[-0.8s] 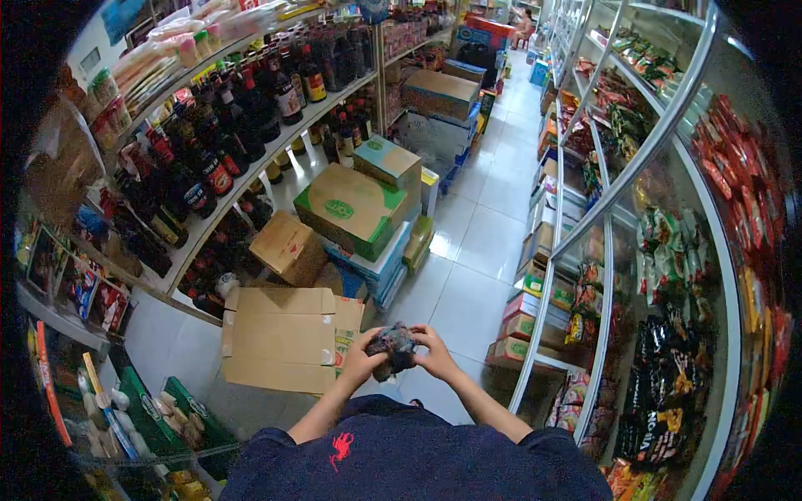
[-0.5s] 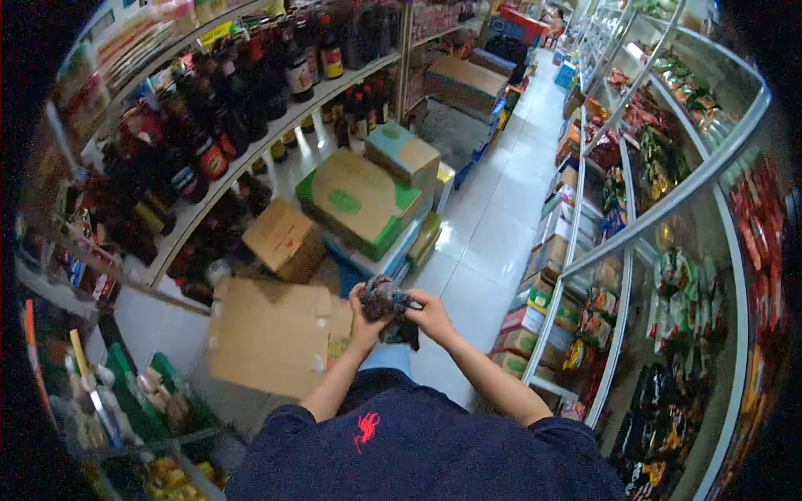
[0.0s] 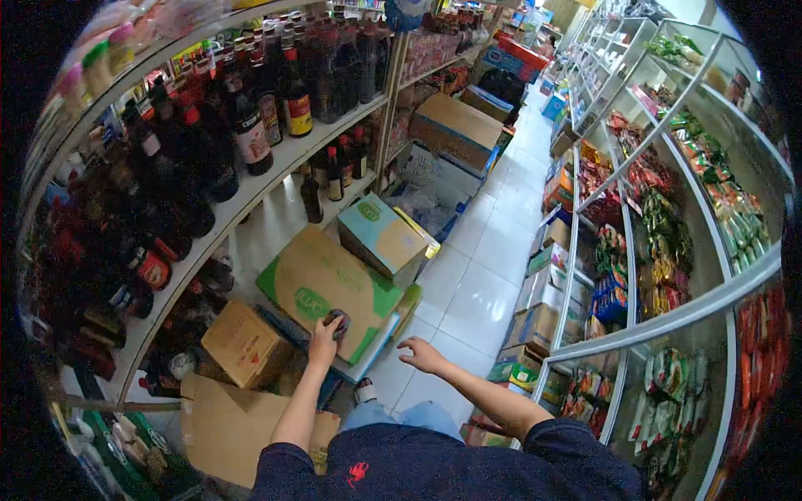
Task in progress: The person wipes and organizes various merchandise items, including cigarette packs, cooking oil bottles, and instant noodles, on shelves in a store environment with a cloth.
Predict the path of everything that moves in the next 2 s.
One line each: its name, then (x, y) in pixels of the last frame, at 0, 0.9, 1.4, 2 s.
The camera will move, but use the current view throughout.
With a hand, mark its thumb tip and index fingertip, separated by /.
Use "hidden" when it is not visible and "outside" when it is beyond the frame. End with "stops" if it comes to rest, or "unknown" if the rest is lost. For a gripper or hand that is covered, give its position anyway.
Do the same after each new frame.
dark gray cleaning cloth: (337, 323) (312, 284) (271, 254) (353, 318)
left hand: (338, 339)/(341, 317) (316, 297)/(317, 282) (281, 265)/(272, 250) (357, 328)/(354, 313)
right hand: (400, 360)/(398, 348) (383, 325)/(372, 285) (385, 327)/(372, 284) (383, 320)/(371, 283)

